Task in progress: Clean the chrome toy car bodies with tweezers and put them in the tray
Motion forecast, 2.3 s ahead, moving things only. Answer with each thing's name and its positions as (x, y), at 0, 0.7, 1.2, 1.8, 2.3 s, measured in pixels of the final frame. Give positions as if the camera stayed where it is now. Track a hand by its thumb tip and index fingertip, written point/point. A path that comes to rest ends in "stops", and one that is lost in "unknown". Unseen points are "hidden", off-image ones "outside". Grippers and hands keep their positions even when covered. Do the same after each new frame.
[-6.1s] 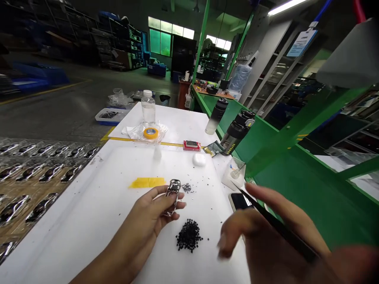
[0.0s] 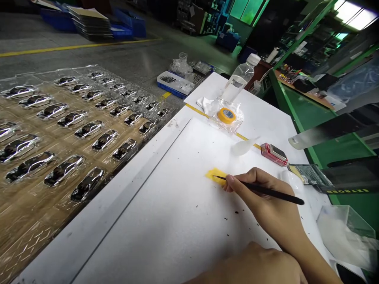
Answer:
black tweezers: (259, 189) (257, 190) (257, 191) (355, 209) outside
chrome toy car body: hidden hidden hidden (283, 273) (296, 261)
right hand: (226, 176)/(229, 186) (226, 177)/(230, 189) (226, 176)/(230, 189) (308, 191)/(318, 214) outside

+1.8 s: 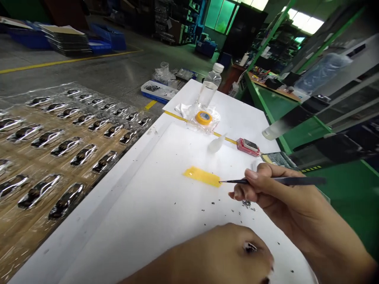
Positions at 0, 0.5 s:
black tweezers: (275, 181) outside
chrome toy car body: (250, 248) (256, 235)
left hand: (271, 255)/(273, 265) (260, 212)/(264, 216)
right hand: (247, 173)/(257, 190) (306, 250)/(316, 275)

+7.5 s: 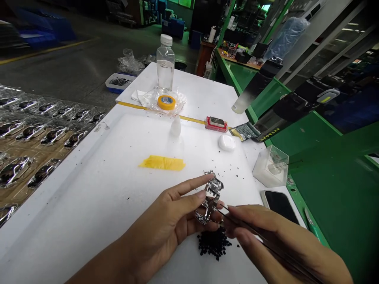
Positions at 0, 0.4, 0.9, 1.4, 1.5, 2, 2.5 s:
black tweezers: (264, 245) (266, 244) (260, 243) (257, 243) (256, 243) (258, 244) (318, 219)
chrome toy car body: (208, 200) (209, 203) (209, 203) (209, 205) (209, 206) (209, 205) (217, 199)
left hand: (210, 191)/(214, 177) (208, 193)/(215, 186) (209, 193)/(215, 185) (212, 194)/(215, 188) stops
right hand: (231, 229)/(230, 215) (224, 221)/(228, 221) (223, 221)/(226, 221) (222, 224)/(224, 222) (223, 225)/(225, 221) (224, 229)/(230, 224) (264, 199)/(246, 178)

